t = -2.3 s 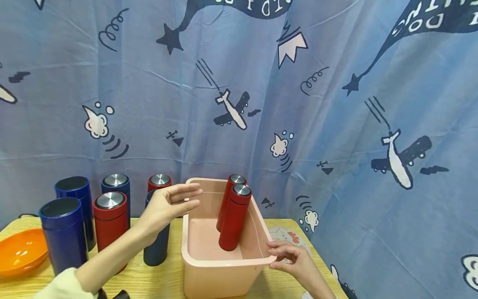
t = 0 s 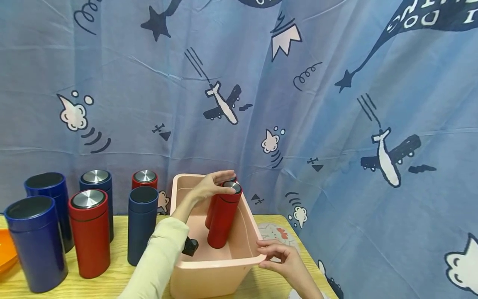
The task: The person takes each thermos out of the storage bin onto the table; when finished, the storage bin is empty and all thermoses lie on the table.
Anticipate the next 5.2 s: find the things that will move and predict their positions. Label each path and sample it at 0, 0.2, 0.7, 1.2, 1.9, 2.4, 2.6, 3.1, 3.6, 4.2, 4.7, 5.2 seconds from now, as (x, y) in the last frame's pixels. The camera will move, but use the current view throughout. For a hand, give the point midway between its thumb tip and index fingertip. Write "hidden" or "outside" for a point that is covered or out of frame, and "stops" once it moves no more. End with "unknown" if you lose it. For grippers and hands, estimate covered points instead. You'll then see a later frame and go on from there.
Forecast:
red thermos with silver lid: (223, 216) (223, 216) (223, 216) (223, 216) (225, 219) (230, 220) (230, 214) (236, 203) (233, 194) (213, 177) (184, 181) (149, 187)
left hand: (242, 181) (241, 182) (242, 188) (239, 193) (240, 197) (246, 196) (245, 192) (252, 180) (247, 168) (224, 149) (193, 150) (158, 157)

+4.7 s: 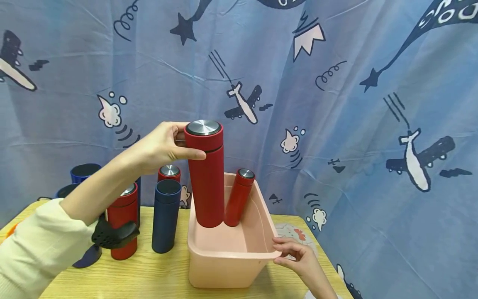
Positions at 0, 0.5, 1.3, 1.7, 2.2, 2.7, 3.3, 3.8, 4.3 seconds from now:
red thermos with silver lid: (207, 174) (176, 178) (149, 214) (149, 242) (152, 252) (158, 250) (163, 245) stops
left hand: (215, 146) (184, 151) (157, 193) (159, 219) (164, 228) (172, 227) (177, 222) (176, 222) (174, 228)

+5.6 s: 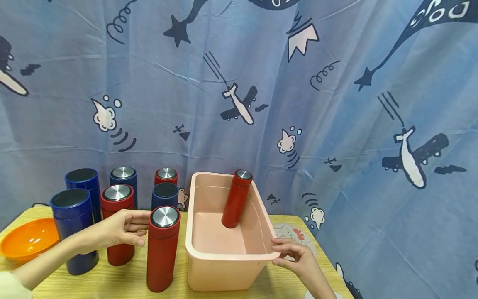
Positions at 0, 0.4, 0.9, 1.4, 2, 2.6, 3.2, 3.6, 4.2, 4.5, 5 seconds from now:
left hand: (161, 225) (151, 233) (132, 235) (139, 235) (240, 239) (286, 194) (273, 170) (271, 170) (255, 162) (252, 169) (250, 180)

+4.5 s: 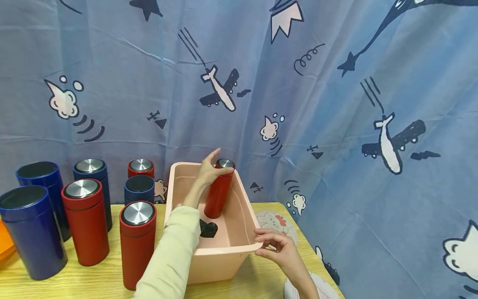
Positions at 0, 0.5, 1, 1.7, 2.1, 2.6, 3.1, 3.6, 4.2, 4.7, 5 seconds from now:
red thermos with silver lid: (219, 190) (219, 190) (220, 195) (219, 196) (220, 196) (226, 187) (240, 183) (227, 187) (171, 202) (125, 243) (117, 260)
left hand: (235, 159) (233, 171) (241, 181) (238, 179) (239, 176) (245, 163) (262, 154) (257, 144) (224, 143) (189, 175) (170, 196)

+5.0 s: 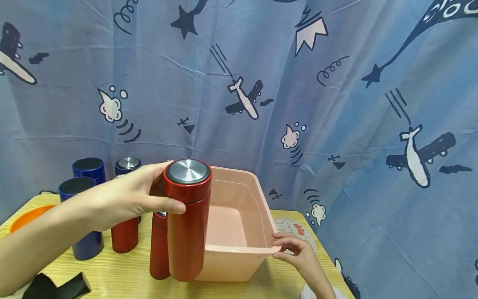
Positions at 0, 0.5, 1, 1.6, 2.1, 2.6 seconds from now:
red thermos with silver lid: (187, 221) (162, 251) (137, 267) (110, 264) (96, 254) hidden
left hand: (203, 190) (173, 225) (146, 245) (113, 245) (98, 234) unknown

